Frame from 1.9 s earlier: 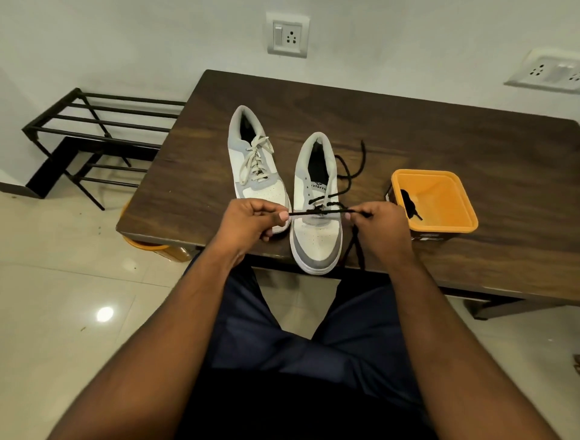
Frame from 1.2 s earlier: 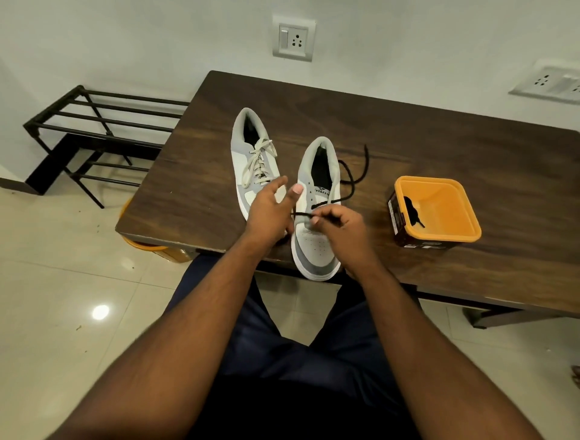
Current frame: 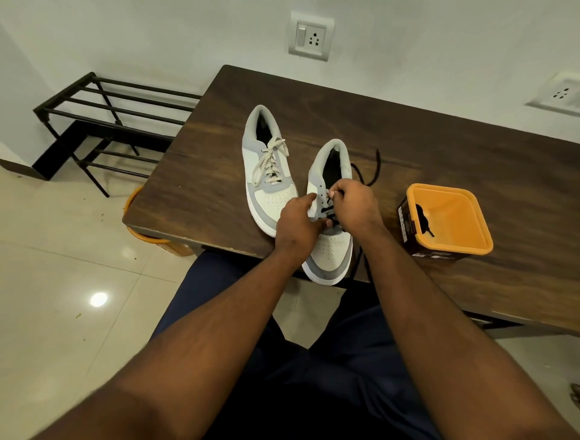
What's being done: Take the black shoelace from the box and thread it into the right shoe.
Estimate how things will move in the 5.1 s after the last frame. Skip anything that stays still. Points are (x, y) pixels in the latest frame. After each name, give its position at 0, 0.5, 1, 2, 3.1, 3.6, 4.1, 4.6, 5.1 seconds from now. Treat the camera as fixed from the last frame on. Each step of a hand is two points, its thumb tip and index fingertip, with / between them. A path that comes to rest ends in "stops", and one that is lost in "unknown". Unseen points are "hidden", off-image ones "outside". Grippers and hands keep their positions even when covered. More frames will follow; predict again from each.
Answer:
black shoelace: (331, 211) (326, 210) (325, 210) (326, 210) (321, 204) (329, 210) (328, 207) (326, 206) (330, 210)
left hand: (334, 218)/(321, 198) (325, 218)/(313, 195) (324, 219)/(315, 197) (324, 218)/(317, 200) (202, 172)/(200, 163) (315, 206)/(317, 207) (301, 172)/(290, 190) (247, 171)/(254, 172) (321, 198)/(322, 207)
right hand: (338, 188)/(331, 193) (335, 190)/(335, 193) (333, 200)/(327, 202) (334, 201)/(324, 203) (320, 221)/(337, 195) (313, 229)/(339, 192) (313, 229)/(339, 194) (315, 229)/(338, 198) (341, 221)/(343, 204)

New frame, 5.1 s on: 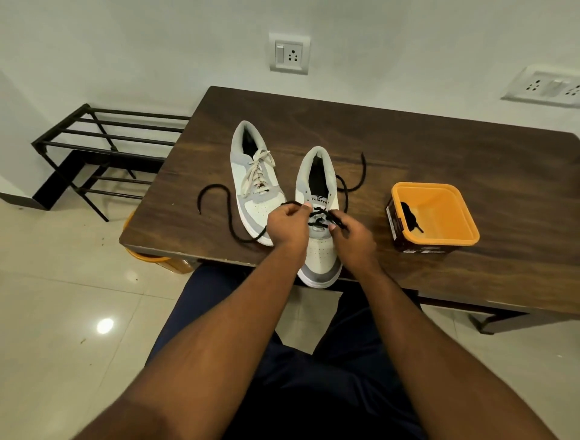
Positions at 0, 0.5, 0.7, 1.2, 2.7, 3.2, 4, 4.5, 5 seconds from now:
left hand: (308, 203)/(310, 212) (266, 190)/(267, 194) (304, 207)/(305, 213) (290, 212)/(292, 210) (316, 206)/(313, 220) (303, 209)/(305, 214) (316, 213)/(320, 218) (317, 201)/(313, 186) (287, 210)/(279, 213)
right hand: (330, 224)/(331, 208) (326, 228)/(330, 213) (334, 221)/(335, 206) (338, 211)/(335, 215) (323, 210)/(318, 203) (325, 206)/(329, 207) (327, 207)/(326, 204) (322, 216)/(320, 211) (346, 204)/(342, 195)

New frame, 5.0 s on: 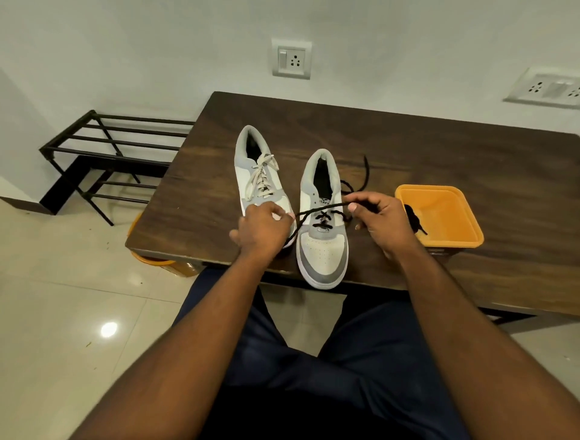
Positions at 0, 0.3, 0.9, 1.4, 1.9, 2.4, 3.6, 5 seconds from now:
black shoelace: (324, 210) (328, 220) (324, 216) (328, 216) (329, 218) (340, 219) (336, 198) (335, 204)
left hand: (290, 213)/(283, 216) (330, 207)/(334, 202) (313, 199)/(316, 198) (326, 198)/(322, 203) (326, 201)/(323, 209) (330, 222)/(319, 199) (330, 220)/(315, 191) (329, 221)/(313, 195)
right hand: (350, 207)/(346, 198) (331, 203)/(336, 210) (338, 195)/(340, 200) (334, 207)/(333, 204) (335, 208)/(333, 205) (341, 203)/(338, 202) (364, 139)/(367, 143) (337, 183)/(338, 192)

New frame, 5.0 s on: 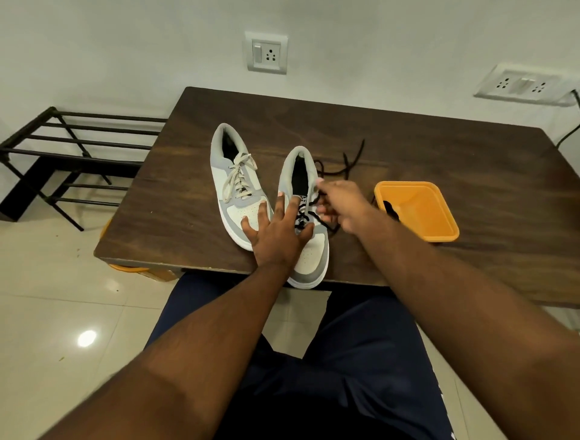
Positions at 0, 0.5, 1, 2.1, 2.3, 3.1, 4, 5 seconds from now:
black shoelace: (315, 204) (314, 210) (312, 211) (303, 215) (305, 214) (311, 211) (302, 211) (297, 206)
left hand: (310, 221)/(293, 195) (312, 220)/(295, 195) (282, 213)/(291, 209) (283, 214)/(285, 214) (261, 210)/(268, 206) (300, 185)/(287, 199) (282, 195)/(284, 204) (209, 193)/(214, 186)
right hand: (316, 183)/(319, 192) (318, 197)/(316, 198) (309, 223)/(297, 207) (299, 227)/(297, 222) (325, 225)/(325, 214) (313, 197)/(310, 189) (304, 199)/(299, 201) (302, 217)/(300, 197)

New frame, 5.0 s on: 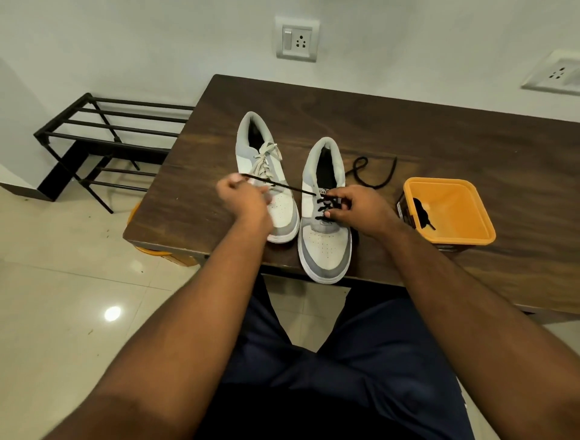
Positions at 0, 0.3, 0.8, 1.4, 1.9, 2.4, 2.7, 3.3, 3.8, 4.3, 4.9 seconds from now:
black shoelace: (323, 200) (323, 197) (327, 197) (326, 198) (326, 199) (326, 200) (328, 199) (331, 191) (333, 192) (333, 199) (330, 199)
left hand: (234, 182)/(240, 175) (241, 174)/(222, 154) (252, 182)/(261, 178) (310, 185)/(310, 196) (307, 187)/(308, 193) (299, 191)/(302, 196) (284, 174)/(283, 174) (302, 184)/(301, 197) (313, 187)/(319, 193) (340, 184)/(336, 168) (323, 183)/(327, 182)
right hand: (327, 211)/(326, 190) (329, 204)/(328, 183) (337, 194)/(329, 188) (336, 196)/(329, 189) (347, 195)/(351, 169) (349, 193)/(349, 192) (351, 186)/(349, 189) (362, 187)/(359, 185) (347, 188)/(344, 186) (335, 189)/(336, 187) (355, 160)/(350, 177)

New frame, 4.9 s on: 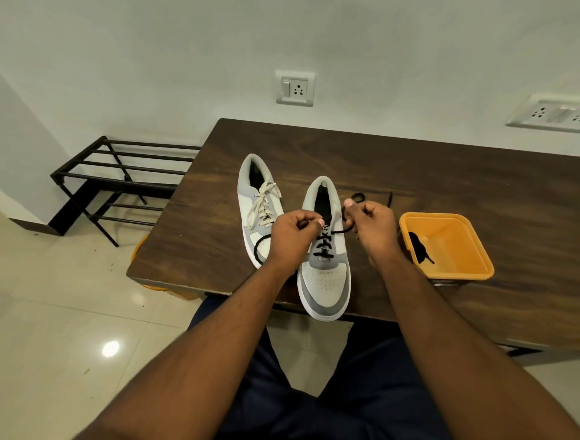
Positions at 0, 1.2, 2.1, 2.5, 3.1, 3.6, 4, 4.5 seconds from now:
black shoelace: (326, 236) (334, 236) (338, 225) (331, 233) (347, 218) (341, 222) (339, 228) (337, 242)
left hand: (319, 221)/(322, 220) (330, 220)/(334, 221) (323, 250)/(310, 230) (326, 249)/(311, 233) (326, 253)/(308, 232) (326, 252)/(309, 233) (323, 252)/(305, 226) (306, 263)/(311, 261)
right hand: (349, 199)/(345, 215) (341, 228)/(336, 228) (378, 183)/(374, 189) (329, 235)/(327, 235) (377, 196)/(379, 171) (353, 208)/(352, 210) (336, 250)/(345, 215) (330, 266)/(337, 262)

